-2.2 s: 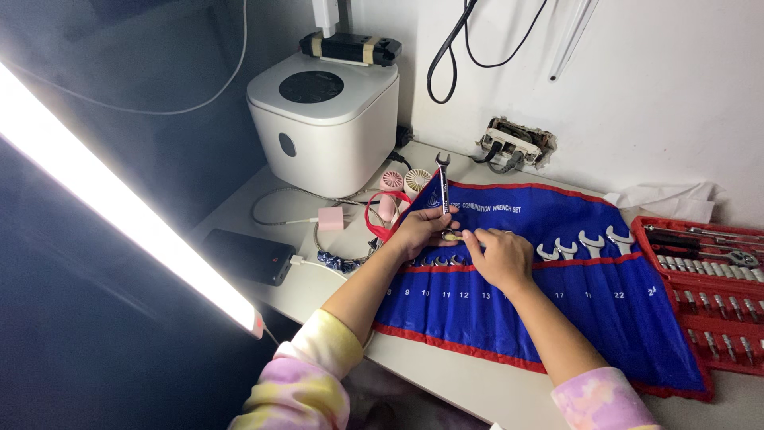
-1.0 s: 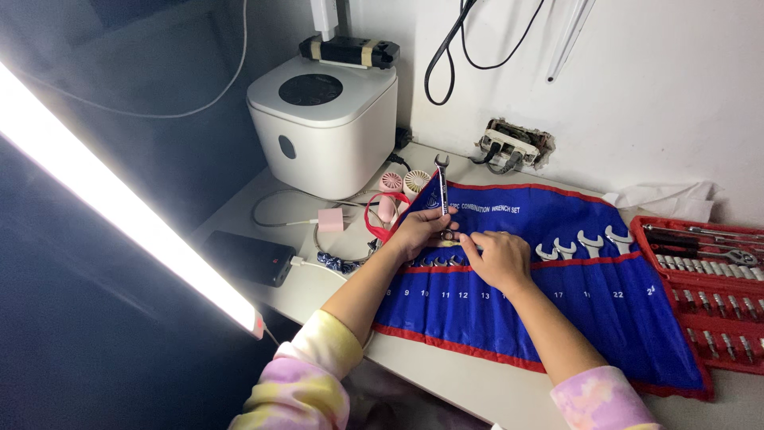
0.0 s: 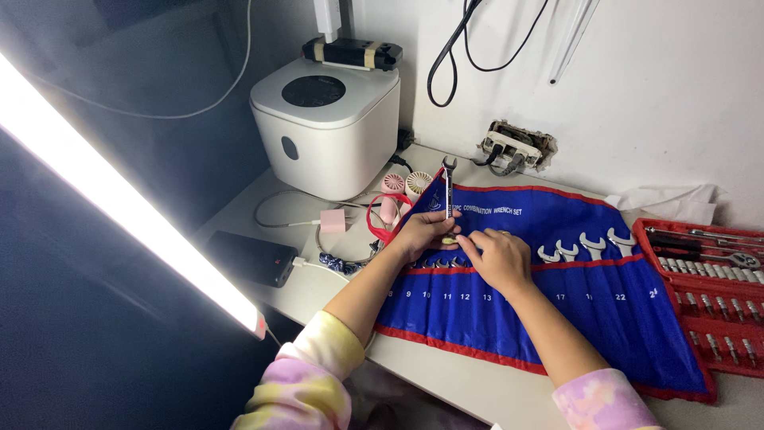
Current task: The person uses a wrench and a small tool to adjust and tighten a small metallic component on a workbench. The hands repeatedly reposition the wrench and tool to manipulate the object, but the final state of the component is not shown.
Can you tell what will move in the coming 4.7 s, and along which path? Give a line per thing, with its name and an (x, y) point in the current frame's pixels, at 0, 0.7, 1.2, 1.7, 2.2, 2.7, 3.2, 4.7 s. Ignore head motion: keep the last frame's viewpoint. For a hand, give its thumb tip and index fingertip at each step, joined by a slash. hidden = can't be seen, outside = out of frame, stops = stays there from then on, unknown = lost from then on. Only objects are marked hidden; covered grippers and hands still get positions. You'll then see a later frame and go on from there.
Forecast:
right hand: (459, 238)/(476, 247) (466, 230)/(483, 241) (467, 233)/(482, 247) (463, 232)/(480, 243) (474, 229)/(488, 245) (463, 235)/(477, 247) (468, 229)/(483, 243) (472, 228)/(485, 243)

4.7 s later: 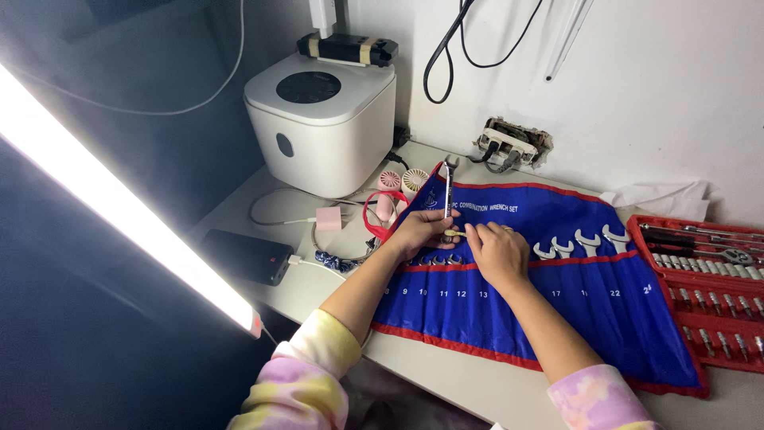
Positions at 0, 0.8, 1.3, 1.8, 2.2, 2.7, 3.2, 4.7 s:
left hand: (448, 220)/(458, 215) (454, 241)/(464, 218) (452, 241)/(464, 218) (453, 242)/(464, 219) (452, 242)/(464, 218) (451, 242)/(463, 218) (452, 242)/(463, 218) (451, 248)/(465, 221)

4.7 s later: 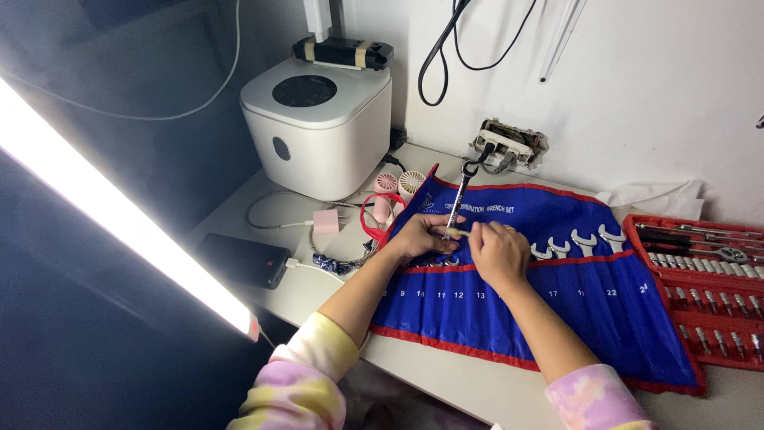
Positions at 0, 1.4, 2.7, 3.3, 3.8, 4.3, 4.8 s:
left hand: (449, 248)/(463, 220) (452, 218)/(460, 211) (450, 216)/(457, 209) (444, 212)/(453, 207) stops

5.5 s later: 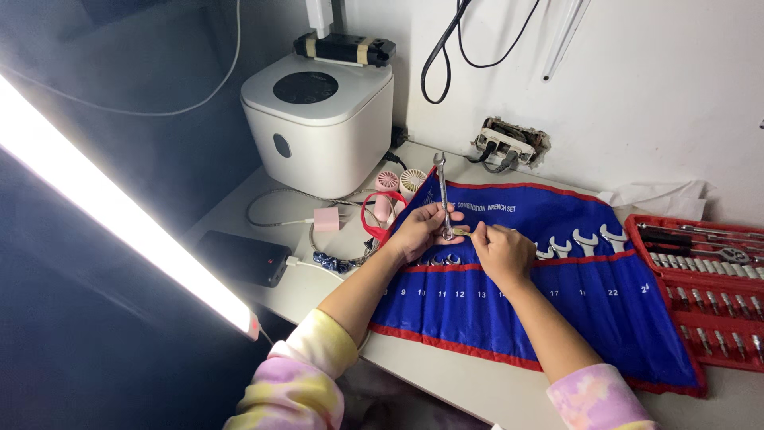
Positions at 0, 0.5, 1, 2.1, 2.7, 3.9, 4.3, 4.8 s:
silver combination wrench: (444, 195) (442, 195) (442, 196) (469, 204) (458, 202) stops
small yellowish brush: (467, 233) (465, 233) (464, 236) (477, 218) (449, 232) (490, 206) (454, 228) (454, 230)
left hand: (442, 210)/(454, 209) (440, 206)/(453, 205) (442, 206)/(452, 200) (452, 215)/(461, 224) (441, 204)/(450, 214) (449, 209)/(460, 215) stops
right hand: (479, 224)/(487, 242) (479, 223)/(489, 242) (478, 225)/(489, 243) (486, 215)/(494, 224) (456, 235)/(464, 237) (494, 211)/(497, 221) (463, 229)/(469, 239) (463, 230)/(471, 241)

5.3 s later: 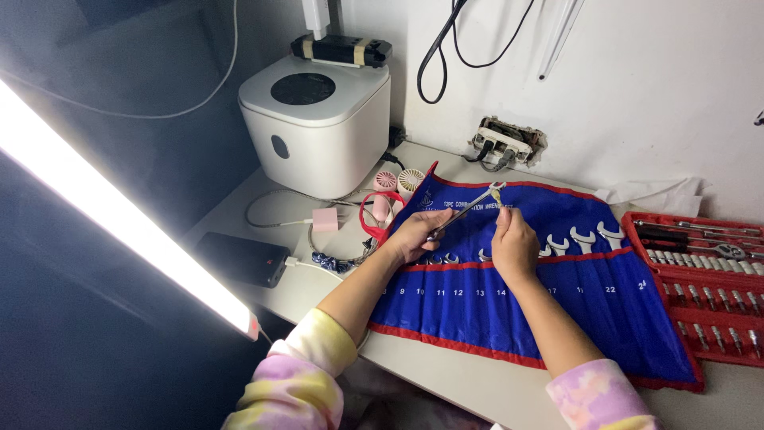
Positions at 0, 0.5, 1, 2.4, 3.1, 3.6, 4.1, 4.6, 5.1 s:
silver combination wrench: (464, 210) (460, 206) (461, 207) (457, 198) (456, 199) (450, 199) (449, 200) (455, 199) (459, 201)
small yellowish brush: (499, 202) (465, 220) (446, 232) (448, 228) (443, 234) (448, 226) stops
left hand: (449, 210)/(460, 217) (440, 201)/(451, 214) (428, 196)/(453, 213) (424, 194)/(455, 200) (428, 195)/(454, 198) (425, 193)/(452, 198) (423, 194)/(449, 196) (425, 193)/(455, 199) (422, 191)/(459, 201)
right hand: (502, 209)/(501, 217) (472, 223)/(477, 235) (455, 235)/(464, 244) (455, 232)/(467, 241) (449, 237)/(461, 245) (455, 230)/(466, 241) stops

